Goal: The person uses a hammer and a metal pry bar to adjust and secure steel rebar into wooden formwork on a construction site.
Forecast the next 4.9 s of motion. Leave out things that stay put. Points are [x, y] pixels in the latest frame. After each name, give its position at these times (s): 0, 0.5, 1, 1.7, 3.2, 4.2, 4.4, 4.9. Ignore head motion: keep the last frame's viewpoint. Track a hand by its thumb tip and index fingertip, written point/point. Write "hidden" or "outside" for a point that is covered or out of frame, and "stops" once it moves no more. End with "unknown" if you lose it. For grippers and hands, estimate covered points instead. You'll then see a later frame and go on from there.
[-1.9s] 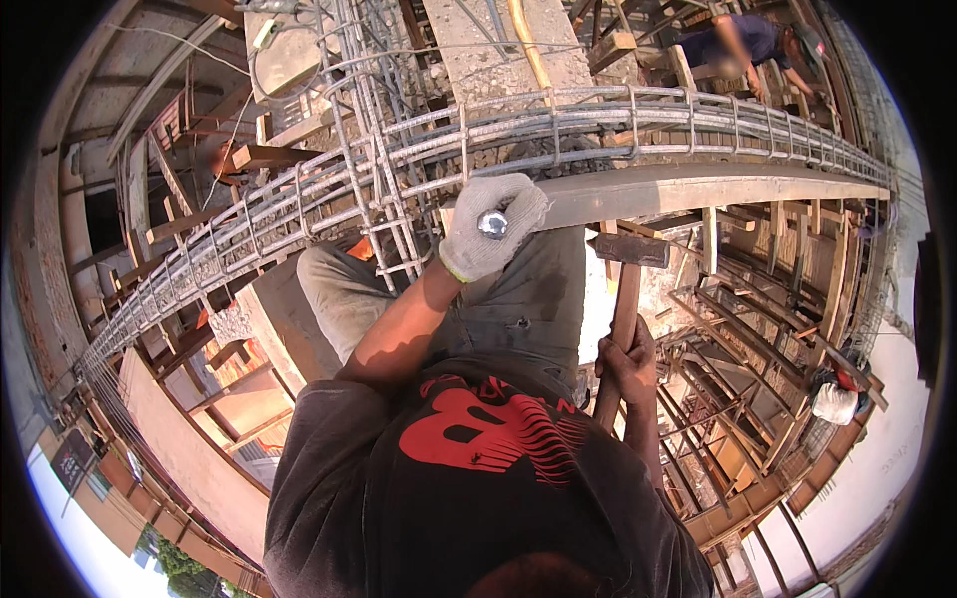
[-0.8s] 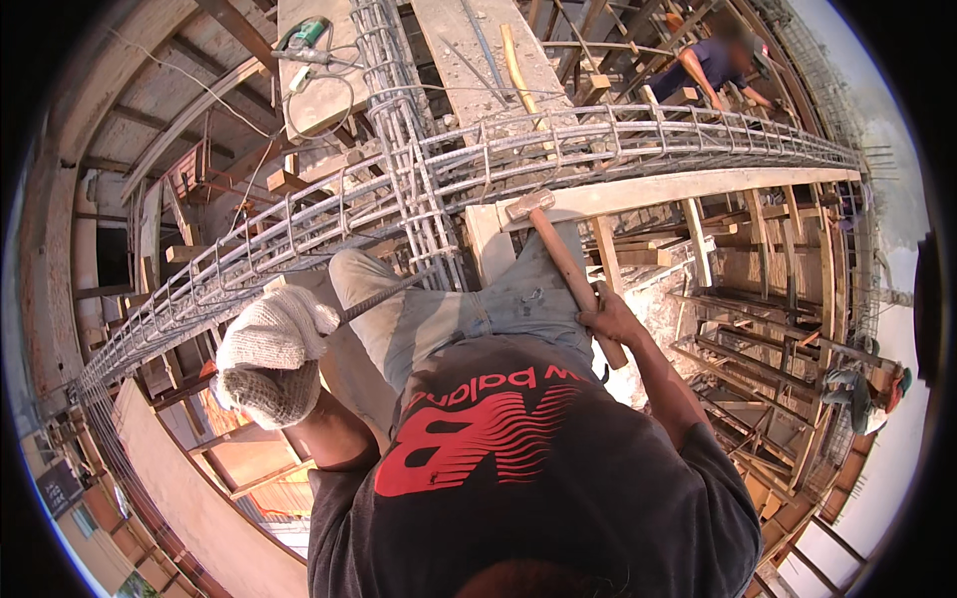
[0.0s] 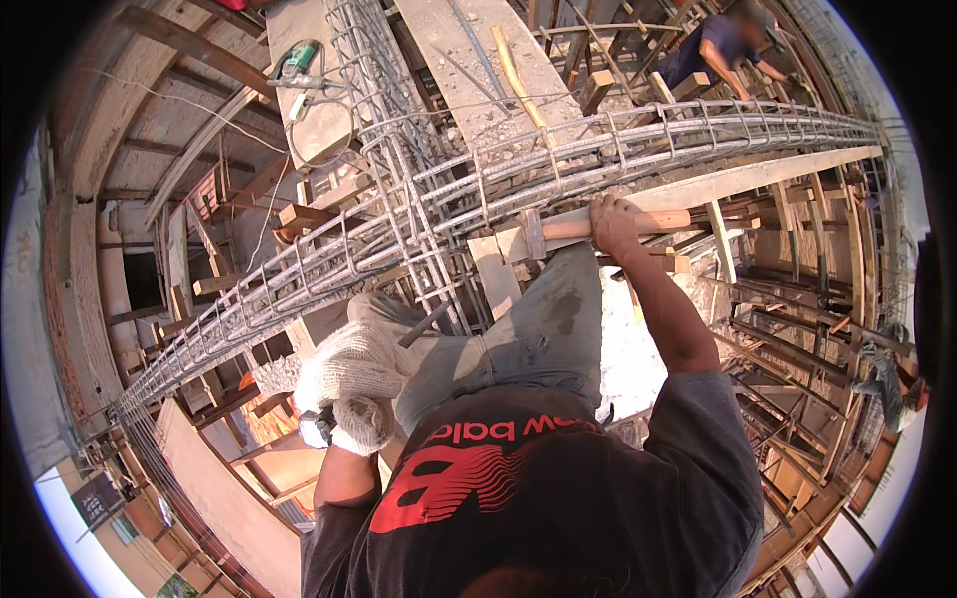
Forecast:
wooden-handled sledge hammer: [595, 226] [592, 233] [596, 238] [391, 269] [365, 143] [377, 225] [527, 315] [685, 412]
dark steel rebar chisel: [401, 344] [355, 324] [423, 249] [362, 204] [383, 67] [497, 90] [792, 270] [831, 311]
blue ribbed pry bar: [477, 48] [477, 48] [477, 48] [477, 48] [466, 61] outside hidden hidden
left hand: [376, 368]/[382, 365] [387, 288]/[412, 310] [421, 242]/[441, 260] [407, 252]/[401, 245] [377, 116]/[368, 113] [415, 194]/[423, 176] [645, 329]/[662, 219] [774, 432]/[799, 355]
right hand: [599, 222]/[599, 205] [590, 227]/[592, 218] [598, 233]/[598, 218] [432, 326]/[439, 282] [492, 106]/[500, 110] outside/[580, 580] unknown

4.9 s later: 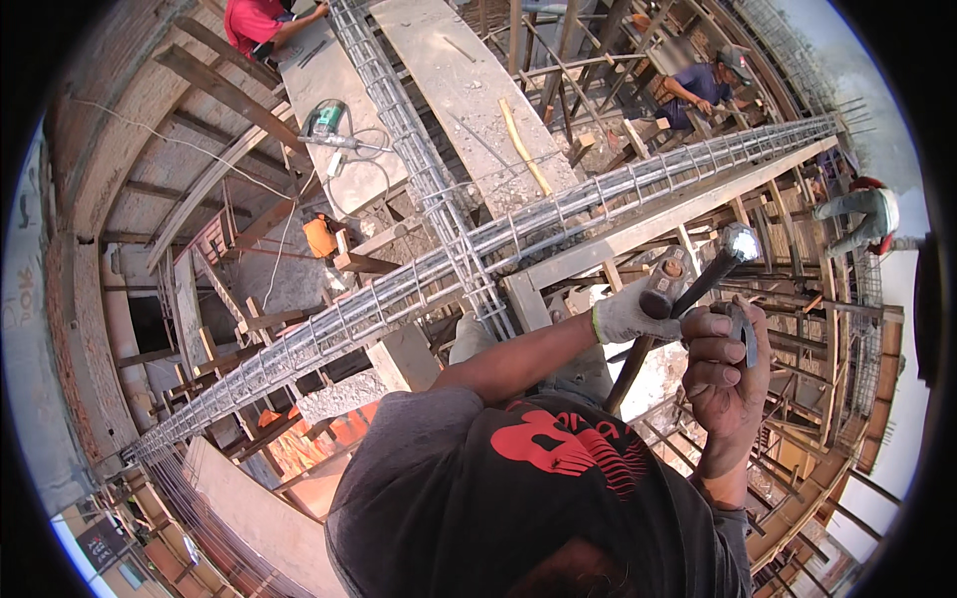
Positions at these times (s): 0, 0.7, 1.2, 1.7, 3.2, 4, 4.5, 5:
wooden-handled sledge hammer: [648, 332] [547, 274] [490, 339] [492, 353] [490, 339] [486, 335] [481, 341] [477, 344]
dark steel rebar chisel: [698, 287] [497, 198] [429, 305] [467, 364] [424, 297] [442, 276] [431, 274] [427, 276]
blue ribbed pry bar: [727, 326] [555, 255] [621, 328] [662, 316] [601, 322] [586, 293] [580, 290] [580, 298]
left hand: [682, 331]/[690, 306] [514, 202]/[514, 206] [442, 300]/[444, 301] [437, 335]/[442, 337] [460, 312]/[450, 312] [464, 299]/[457, 299] [456, 302]/[447, 305] [454, 305]/[442, 306]
right hand: [745, 300]/[732, 307] [593, 364]/[594, 356] [640, 398]/[647, 404] [667, 330]/[661, 336] [604, 373]/[605, 381] [581, 315]/[586, 325] stops

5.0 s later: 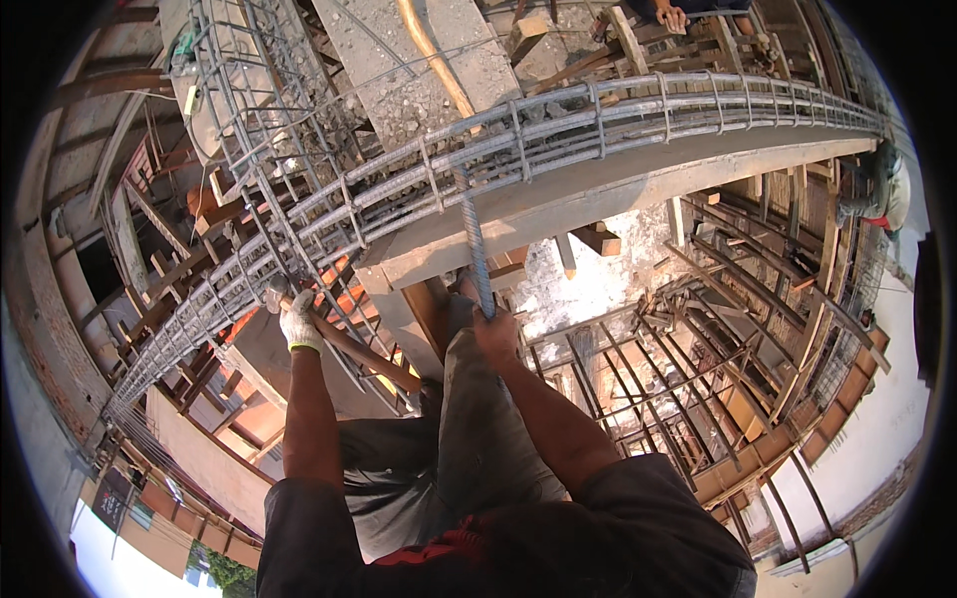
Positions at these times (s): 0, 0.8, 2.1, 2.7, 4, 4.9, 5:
wooden-handled sledge hammer: [338, 339] [337, 326] [311, 362] [361, 396] [367, 390] stops
dark steel rebar chisel: [274, 254] [274, 239] [237, 315] [331, 350] stops
blue ribbed pry bar: [483, 284] [482, 262] [483, 298] stops
left hand: [307, 292]/[297, 288] [305, 280]/[304, 278] [275, 332]/[275, 328] [360, 376]/[356, 367] stops
right hand: [474, 309]/[486, 317] [477, 297]/[489, 303] [566, 216]/[584, 178] [576, 194]/[578, 163] stops

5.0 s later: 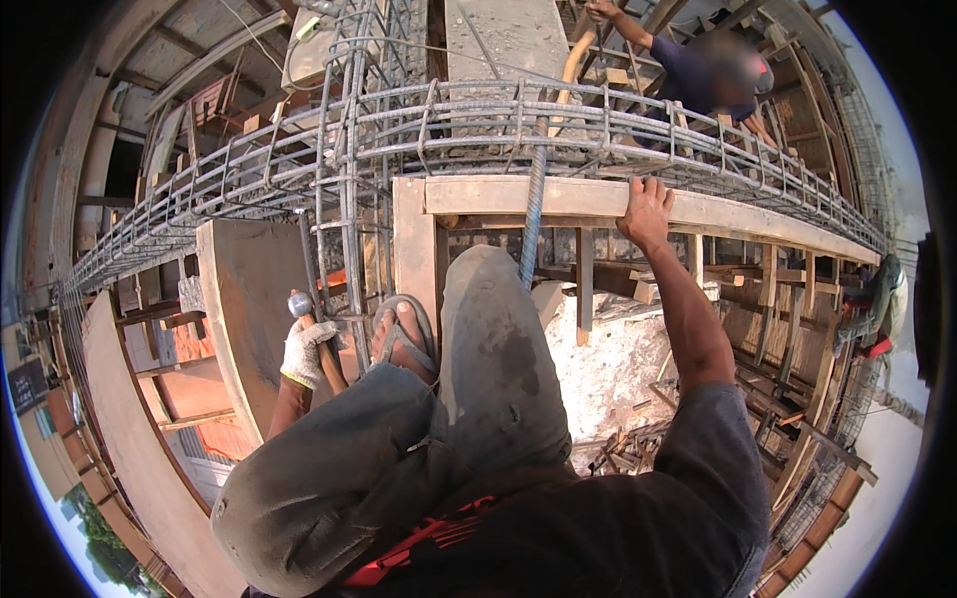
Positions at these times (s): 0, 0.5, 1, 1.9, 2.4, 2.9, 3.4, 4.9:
dark steel rebar chisel: [311, 274] [314, 264] [317, 266] [322, 268] [325, 270] [335, 265] [323, 281] [332, 271]
right hand: [631, 212]/[637, 182] [630, 197]/[630, 177] [630, 196]/[630, 177] [628, 194]/[632, 169] [624, 199]/[631, 170] [603, 67]/[576, 42] [581, 71]/[564, 47] [623, 193]/[636, 179]

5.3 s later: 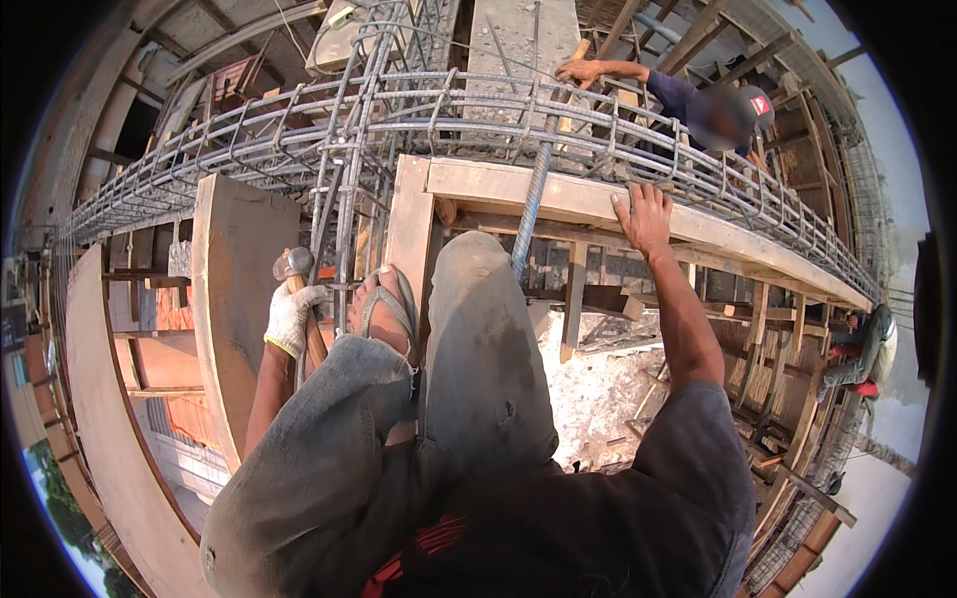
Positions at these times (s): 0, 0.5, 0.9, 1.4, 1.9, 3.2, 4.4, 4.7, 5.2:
wooden-handled sledge hammer: [309, 326] [289, 253] [283, 263] [276, 273] [280, 273] [273, 276] [273, 275] [274, 272] hidden
dark steel rebar chisel: [320, 236] [319, 213] [314, 214] [308, 215] [314, 215] [305, 222] stops
left hand: [321, 287]/[319, 282] [338, 243]/[332, 241] [384, 153]/[370, 156] [380, 146]/[364, 152] [370, 144]/[353, 154] [373, 142]/[353, 157] [370, 139]/[346, 159] [369, 137]/[344, 159] [366, 132]/[340, 156]
right hand: [615, 198]/[632, 187] [614, 216]/[630, 175] [617, 223]/[627, 183] [621, 229]/[631, 186] [623, 227]/[633, 179] [721, 222]/[722, 196] [716, 210]/[718, 205] [718, 207]/[721, 207] [716, 206]/[723, 215]

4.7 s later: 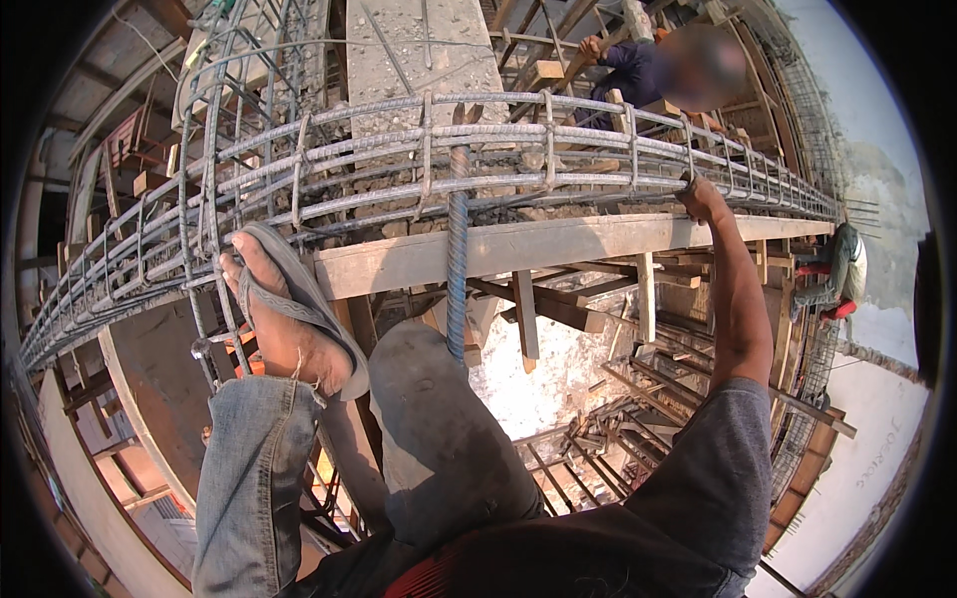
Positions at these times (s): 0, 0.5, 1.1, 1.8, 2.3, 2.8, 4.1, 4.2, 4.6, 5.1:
wooden-handled sledge hammer: [206, 435] hidden hidden hidden hidden hidden [212, 421] [207, 423] [129, 346] [155, 217]
dark steel rebar chisel: [206, 368] [203, 369] [205, 371] [210, 372] [209, 378] [217, 381] hidden hidden [151, 247] [205, 102]
blue ribbed pry bar: [456, 265] [456, 265] [456, 265] [456, 265] [456, 265] [456, 265] [478, 315] [480, 314] [547, 358] [522, 383]
left hand: [237, 238]/[225, 259] [230, 235]/[219, 257] [235, 235]/[222, 256] [241, 234]/[226, 260] [240, 235]/[225, 257] [250, 240]/[236, 258] [298, 332]/[293, 337] [273, 353]/[271, 357] [149, 319]/[151, 320] [177, 149]/[168, 147]
right hand: [676, 191]/[678, 188] [674, 189]/[681, 196] [675, 192]/[681, 188] [676, 197]/[681, 181] [679, 196]/[683, 183] [677, 203]/[681, 191] [477, 374]/[502, 353] [485, 371]/[504, 353] [541, 410]/[552, 414] [549, 461]/[561, 461]

